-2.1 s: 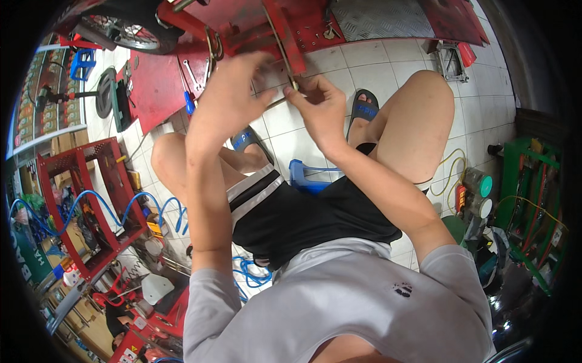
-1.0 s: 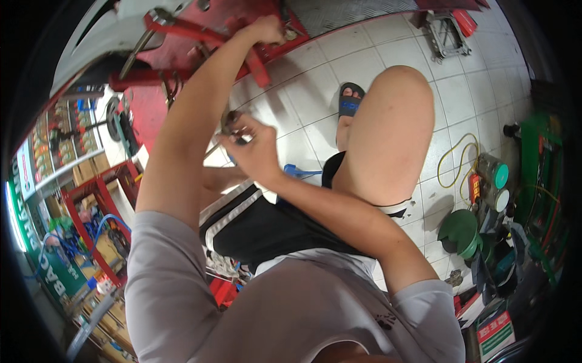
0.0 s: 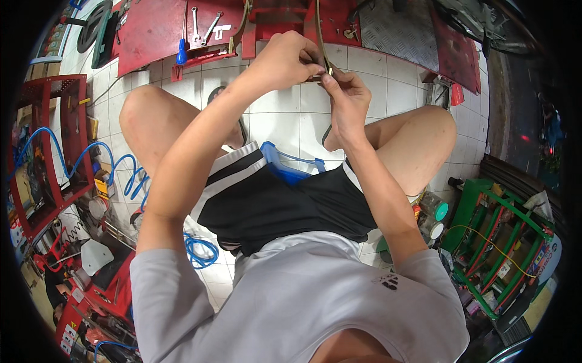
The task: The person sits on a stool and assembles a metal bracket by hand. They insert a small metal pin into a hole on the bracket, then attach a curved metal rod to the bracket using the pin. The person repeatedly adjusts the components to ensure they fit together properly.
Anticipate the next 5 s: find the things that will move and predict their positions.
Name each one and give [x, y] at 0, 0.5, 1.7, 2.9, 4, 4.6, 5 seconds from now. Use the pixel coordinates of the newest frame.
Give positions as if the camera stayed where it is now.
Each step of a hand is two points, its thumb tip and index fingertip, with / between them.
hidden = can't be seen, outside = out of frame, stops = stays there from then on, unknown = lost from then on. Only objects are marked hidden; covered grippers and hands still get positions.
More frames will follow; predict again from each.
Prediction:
brass-colored U-shaped metal bracket: [311, 80] [310, 79] [294, 81] [318, 77] [313, 75] stops
left hand: [316, 68]/[316, 63] [321, 69]/[317, 60] [308, 39]/[311, 39] [319, 69]/[316, 66] [321, 59]/[315, 55] [316, 67]/[311, 64] [314, 69]/[310, 66]

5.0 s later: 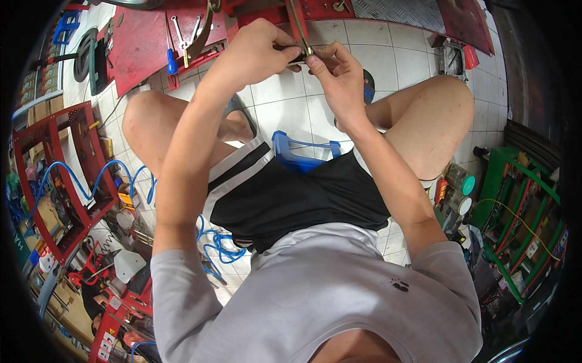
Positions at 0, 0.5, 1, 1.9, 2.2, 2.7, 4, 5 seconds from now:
brass-colored U-shaped metal bracket: [296, 64] [283, 66] [267, 69] [264, 70] [268, 69] [308, 64] [290, 26] [267, 37]
curved metal rod: [297, 20] [297, 20] [296, 19] [292, 17] [290, 16] outside outside outside
curved metal rod: [205, 34] [205, 34] [205, 34] [205, 34] [205, 34] [205, 34] [219, 20] [207, 16]
left hand: [296, 53]/[293, 51] [295, 54]/[294, 50] [299, 55]/[293, 55] [296, 55]/[289, 56] [302, 58]/[297, 57] [298, 47]/[297, 41] [226, 46]/[233, 31] [210, 51]/[224, 48]
right hand: [305, 59]/[314, 62] [306, 57]/[312, 61] [306, 57]/[311, 63] [302, 66]/[311, 62] [304, 66]/[314, 64] [306, 59]/[315, 58] [347, 19]/[352, 15] outside

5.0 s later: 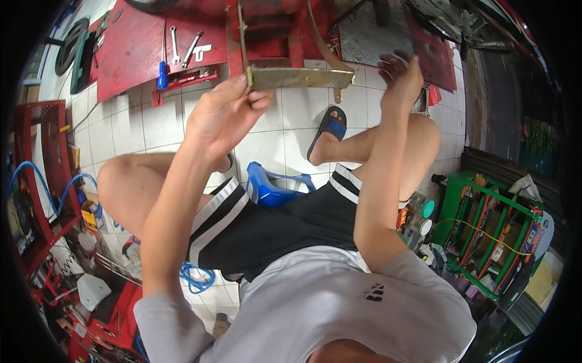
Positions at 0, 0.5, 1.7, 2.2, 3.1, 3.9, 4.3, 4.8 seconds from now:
curved metal rod: [317, 36] [325, 33] [332, 37] [333, 45] [336, 56] [320, 47] [266, 6] [264, 5]
curved metal rod: [243, 38] [248, 48] [253, 46] [254, 48] [251, 46] [246, 51] [242, 53] [239, 51]
left hand: [243, 76]/[255, 76] [239, 80]/[260, 84] [235, 79]/[255, 79] [237, 81]/[255, 80] [238, 79]/[257, 82] [246, 81]/[268, 80] [262, 76]/[277, 72] [263, 83]/[275, 71]
right hand: [415, 58]/[395, 51] [322, 48]/[319, 44] [312, 46]/[319, 41] [314, 36]/[310, 31] [342, 47]/[330, 37] [321, 32]/[303, 24] [266, 57]/[246, 58] [263, 65]/[237, 69]

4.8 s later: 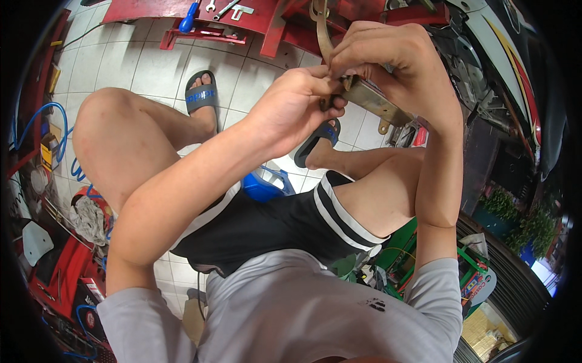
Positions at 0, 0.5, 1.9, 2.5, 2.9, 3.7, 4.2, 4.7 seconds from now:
brass-colored U-shaped metal bracket: [375, 100] [373, 99] [362, 89] [355, 99] [350, 107] [367, 110] [370, 92] [363, 101]
curved metal rod: [383, 16] [386, 21] [389, 45] [398, 72] [393, 72] [403, 72] [396, 58] [408, 30]
curved metal rod: [324, 38] [326, 44] [331, 47] [346, 40] [347, 39] [343, 44] [328, 25] [331, 31]
small metal pin (bolt): hidden [341, 76] [340, 77] hidden hidden hidden hidden [320, 70]
left hand: [336, 84]/[351, 78] [325, 66]/[345, 73] [330, 73]/[345, 82] [319, 67]/[316, 74] [322, 78]/[316, 77] [320, 74]/[321, 88] [319, 58]/[328, 63] [323, 67]/[330, 60]
right hand: [357, 71]/[338, 62] [372, 68]/[364, 51] [366, 99]/[368, 84] [418, 47]/[412, 53] [334, 59]/[332, 54] [345, 58]/[344, 52] [409, 78]/[403, 69] [352, 76]/[341, 65]

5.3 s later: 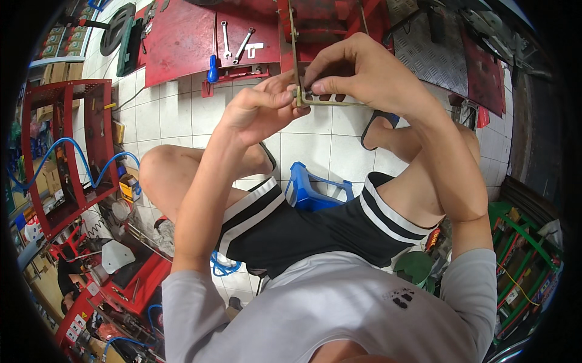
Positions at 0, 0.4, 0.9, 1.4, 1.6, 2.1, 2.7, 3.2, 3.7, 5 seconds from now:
curved metal rod: [363, 18] [361, 21] [360, 21] [360, 23] [360, 23] [361, 25] [363, 28] [364, 33] [363, 28] [359, 24]
left hand: [286, 94]/[310, 77] [287, 93]/[312, 78] [287, 91]/[311, 79] [288, 89]/[279, 101] [288, 90]/[265, 108] [289, 89]/[272, 105] [289, 90]/[267, 107] stops
right hand: [318, 91]/[312, 83] [321, 95]/[315, 84] [319, 95]/[314, 86] [320, 94]/[313, 82] [324, 93]/[314, 82] [319, 94]/[312, 86] [313, 69]/[314, 83] [315, 59]/[316, 84] [317, 57]/[316, 82] [318, 92]/[312, 83]

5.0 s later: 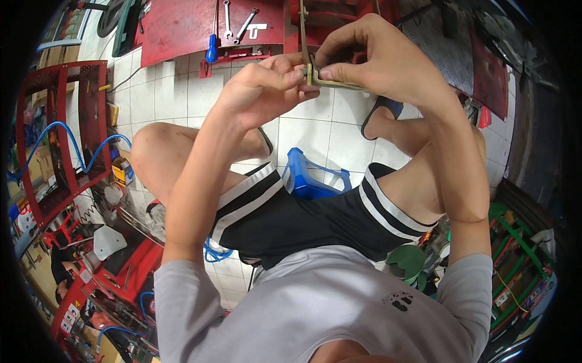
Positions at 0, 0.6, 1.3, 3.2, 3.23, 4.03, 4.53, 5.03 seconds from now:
brass-colored U-shaped metal bracket: [346, 85] [355, 87] [357, 86] [363, 87] [363, 87] [350, 85] [355, 85] [341, 86]
small metal pin (bolt): [305, 71] [316, 72] [314, 71] [318, 71] [318, 71] [318, 71] [319, 71] [312, 74]
small metal nut: [317, 73] [328, 74] [328, 73] [330, 72] [330, 72] [331, 72] [332, 72] hidden
left hand: [298, 70]/[268, 89] [312, 72]/[277, 85] [309, 72]/[280, 82] [314, 70]/[278, 86] [314, 70]/[278, 86] [314, 70]/[279, 88] [317, 69]/[278, 86] [308, 71]/[280, 83]
right hand: [328, 73]/[322, 64] [335, 77]/[331, 68] [337, 78]/[337, 68] [338, 74]/[337, 65] [338, 74]/[336, 65] [334, 73]/[331, 67] [340, 74]/[336, 65] [333, 74]/[331, 65]

